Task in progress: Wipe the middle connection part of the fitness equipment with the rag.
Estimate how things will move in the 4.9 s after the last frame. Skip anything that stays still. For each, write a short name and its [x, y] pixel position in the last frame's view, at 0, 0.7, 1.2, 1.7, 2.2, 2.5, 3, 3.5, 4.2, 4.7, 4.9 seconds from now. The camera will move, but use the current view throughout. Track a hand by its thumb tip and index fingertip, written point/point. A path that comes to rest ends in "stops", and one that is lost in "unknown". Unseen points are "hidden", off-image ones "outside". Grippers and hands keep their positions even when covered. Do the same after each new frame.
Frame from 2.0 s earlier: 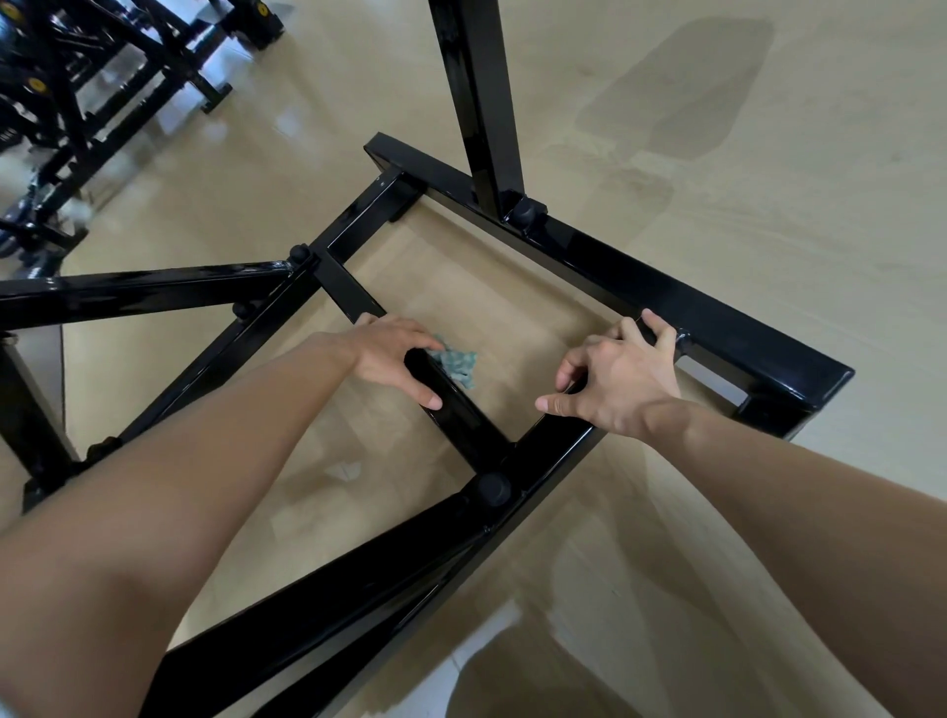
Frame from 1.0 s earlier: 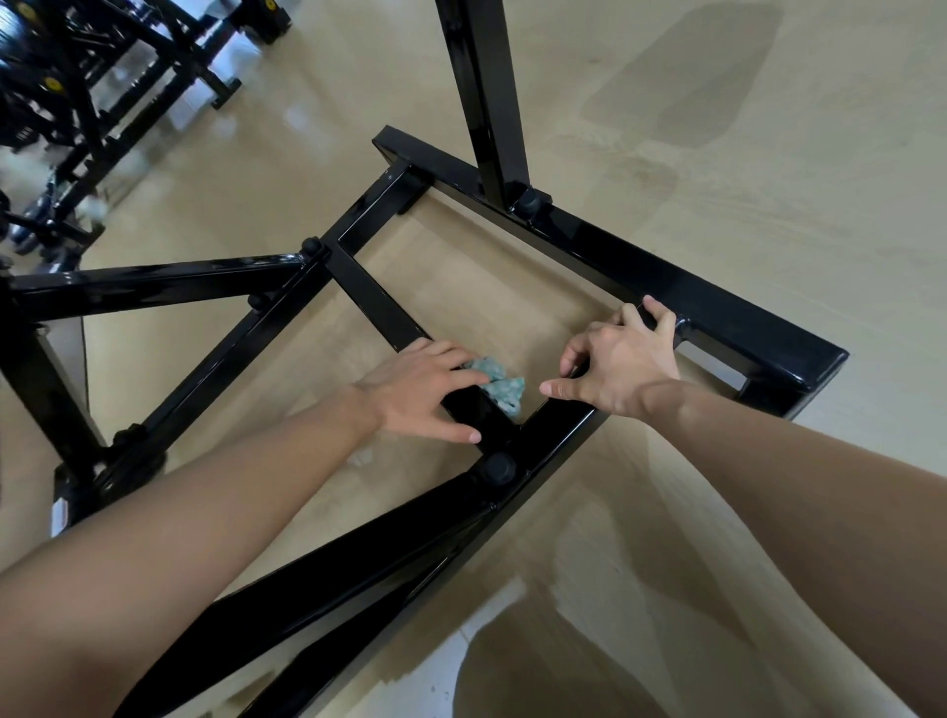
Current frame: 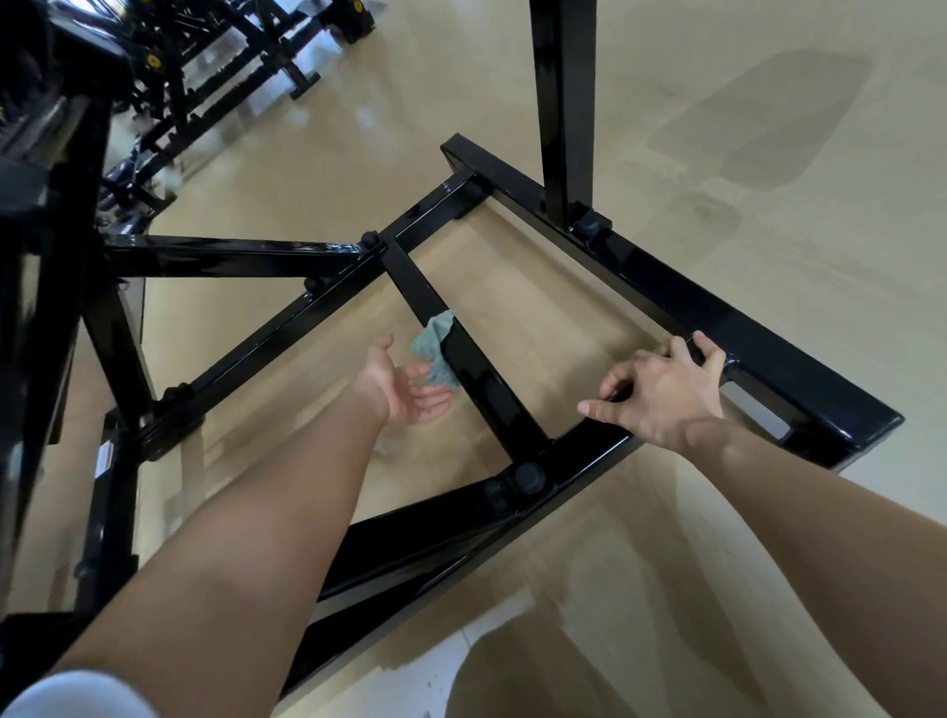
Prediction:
green rag: [434, 348] [419, 338] [497, 436] [467, 518] [337, 551] [277, 635] [298, 588] [205, 628] [243, 604] [221, 672] outside
left hand: [398, 337]/[441, 371] [400, 318]/[430, 344] [481, 395]/[487, 425] [427, 532]/[428, 538] [200, 714]/[216, 644] outside outside outside outside outside outside
right hand: [576, 399]/[611, 405] [577, 400]/[612, 406] [579, 405]/[611, 413] [492, 493]/[437, 461] [357, 556]/[309, 540] [265, 681]/[244, 601] [293, 649]/[282, 540] [226, 712]/[183, 608] [271, 653]/[227, 586] [258, 706]/[220, 687] outside

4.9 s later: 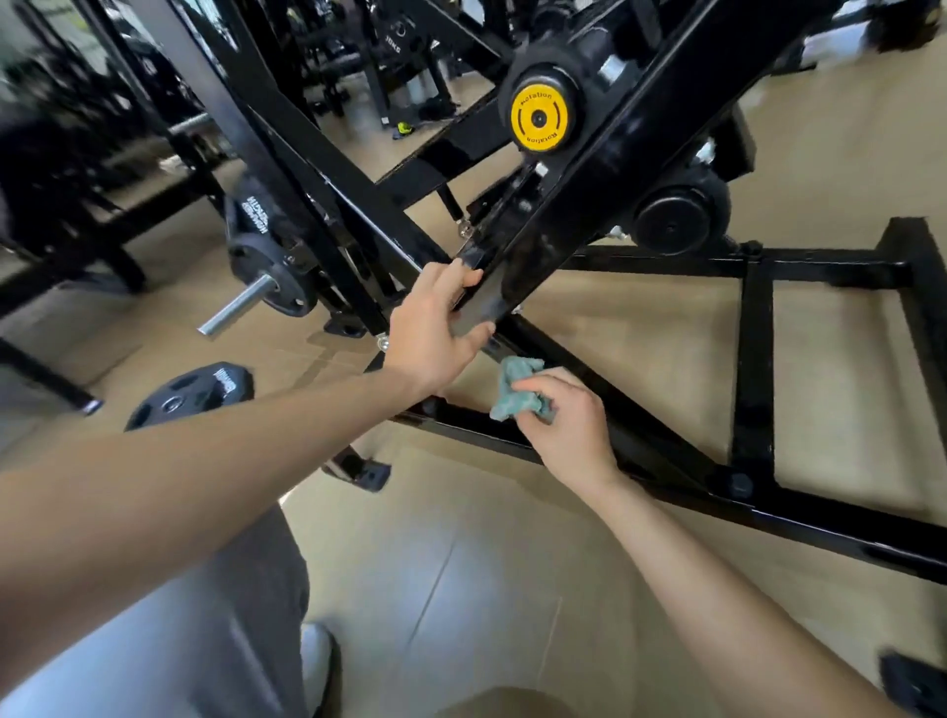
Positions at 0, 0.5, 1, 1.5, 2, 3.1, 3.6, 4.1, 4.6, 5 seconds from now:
green rag: [518, 389] [400, 397] [344, 372] [337, 411] [360, 381] [372, 359] [343, 401] [351, 378] [364, 369] [359, 364]
left hand: [493, 323]/[477, 278] [396, 398]/[403, 381] [341, 376]/[333, 368] [335, 423]/[339, 413] [357, 381]/[360, 373] [368, 368]/[366, 365] [338, 404]/[340, 392] [347, 368]/[357, 373] [352, 347]/[370, 361] [351, 343]/[373, 359]
right hand: [523, 410]/[513, 392] [418, 404]/[418, 380] [348, 319]/[372, 291] [334, 420]/[334, 402] [363, 377]/[363, 372] [365, 407]/[378, 385] [362, 405]/[374, 389] stops

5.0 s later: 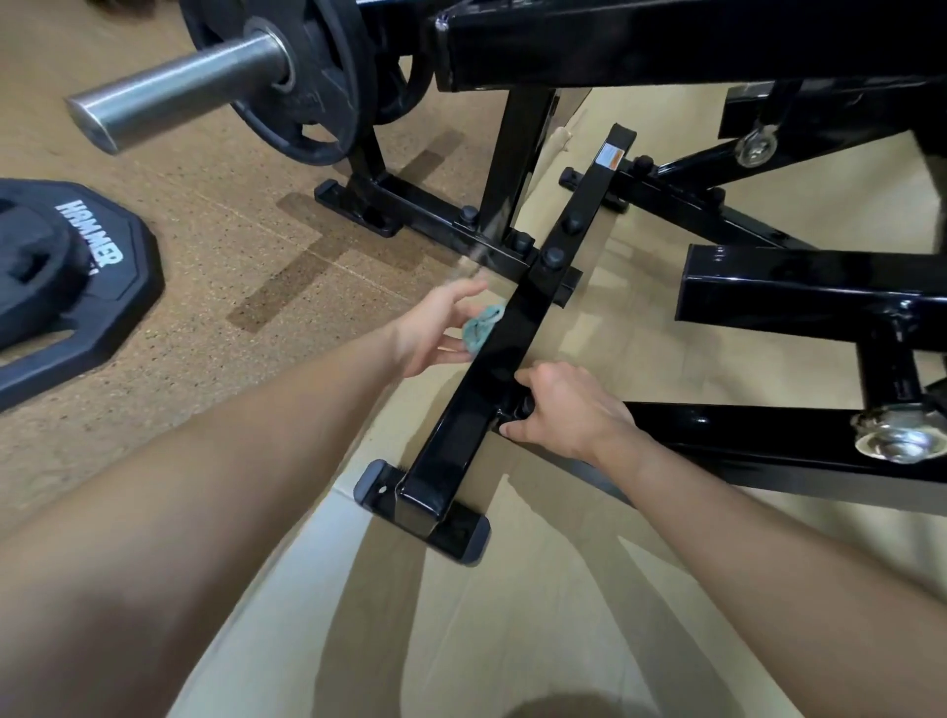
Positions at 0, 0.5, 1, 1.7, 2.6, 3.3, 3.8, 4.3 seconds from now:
green rag: [479, 329] [421, 422] [431, 415] [397, 465] [399, 513] [398, 526] [390, 458] [408, 478]
left hand: [484, 285]/[500, 323] [438, 398]/[441, 411] [444, 390]/[451, 396] [414, 445]/[407, 445] [385, 492]/[386, 486] [387, 508]/[394, 508] [390, 444]/[392, 442] [420, 462]/[422, 466]
right hand: [502, 424]/[524, 407] [502, 429]/[522, 392] [482, 436]/[488, 356] [470, 443]/[493, 349] [471, 446]/[495, 357] [475, 441]/[496, 352] [474, 446]/[495, 358] [482, 446]/[495, 369]

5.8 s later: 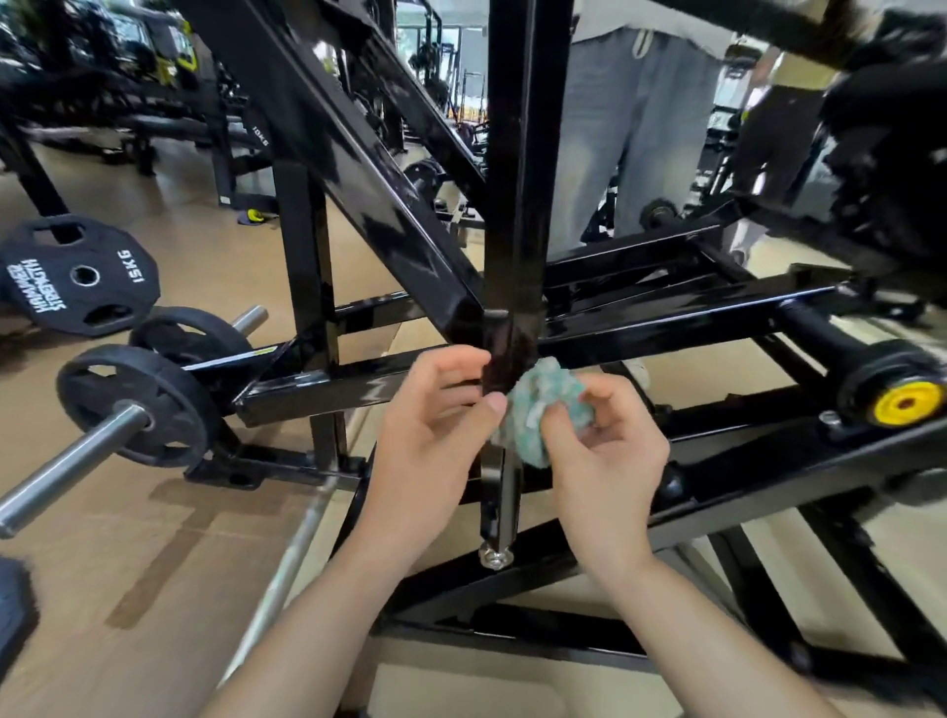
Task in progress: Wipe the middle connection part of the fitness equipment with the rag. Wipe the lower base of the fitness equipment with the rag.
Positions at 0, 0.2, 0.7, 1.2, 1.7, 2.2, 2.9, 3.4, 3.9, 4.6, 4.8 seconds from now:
green rag: [542, 410] [537, 411] [560, 411] [505, 375] [521, 279] [562, 57] outside hidden outside [792, 89] [790, 177]
left hand: [497, 397]/[489, 361] [500, 387]/[509, 351] [523, 385]/[506, 356] [478, 395]/[477, 352] [509, 288]/[501, 276] [564, 55]/[538, 96] outside unknown
right hand: [548, 406]/[555, 386] [552, 407]/[547, 385] [582, 402]/[575, 381] [518, 390]/[522, 367] [537, 303]/[549, 284] [596, 53]/[588, 40] outside unknown

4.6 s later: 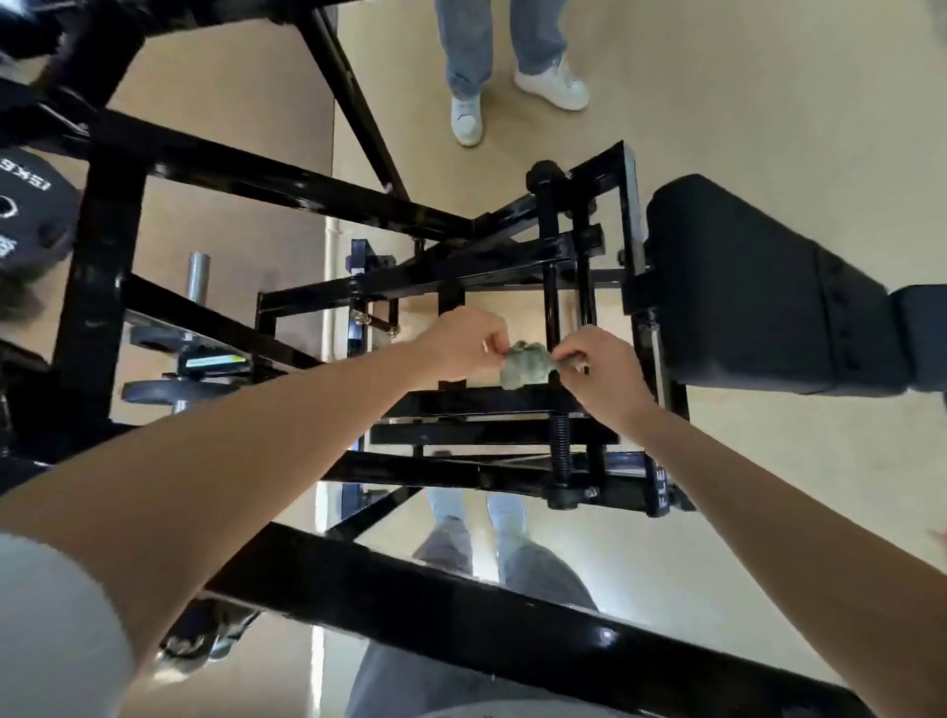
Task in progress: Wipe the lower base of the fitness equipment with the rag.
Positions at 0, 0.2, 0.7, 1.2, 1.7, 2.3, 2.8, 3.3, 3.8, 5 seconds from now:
green rag: [525, 366] [547, 371] [547, 387] [491, 394] [413, 398] [442, 399] [540, 390] [549, 317] [547, 277] [476, 377]
left hand: [501, 362]/[501, 359] [523, 378]/[519, 376] [541, 408]/[537, 388] [482, 408]/[475, 397] [398, 406]/[398, 392] [426, 410]/[422, 395] [535, 382]/[528, 374] [550, 319]/[542, 314] [548, 280]/[541, 277] [468, 400]/[468, 389]
right hand: [565, 366]/[552, 365] [577, 395]/[565, 390] [556, 412]/[550, 390] [501, 407]/[500, 397] [432, 402]/[420, 394] [469, 408]/[456, 397] [569, 398]/[557, 387] [555, 334]/[553, 320] [557, 291]/[557, 269] [497, 391]/[489, 389]

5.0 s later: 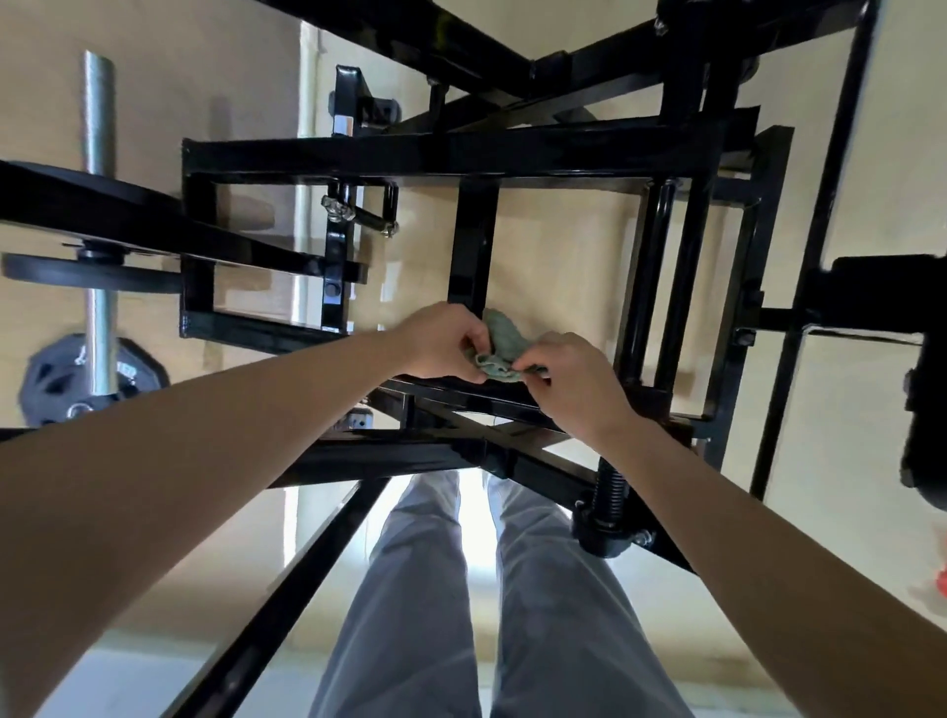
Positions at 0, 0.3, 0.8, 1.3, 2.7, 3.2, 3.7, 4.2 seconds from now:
green rag: [500, 349] [441, 347] [477, 393] outside outside outside outside outside
left hand: [483, 382]/[486, 366] [425, 375]/[418, 360] [472, 391]/[459, 370] outside outside outside outside outside
right hand: [530, 378]/[517, 372] [475, 376]/[462, 372] [504, 411]/[502, 414] [446, 716]/[448, 654] outside outside outside outside

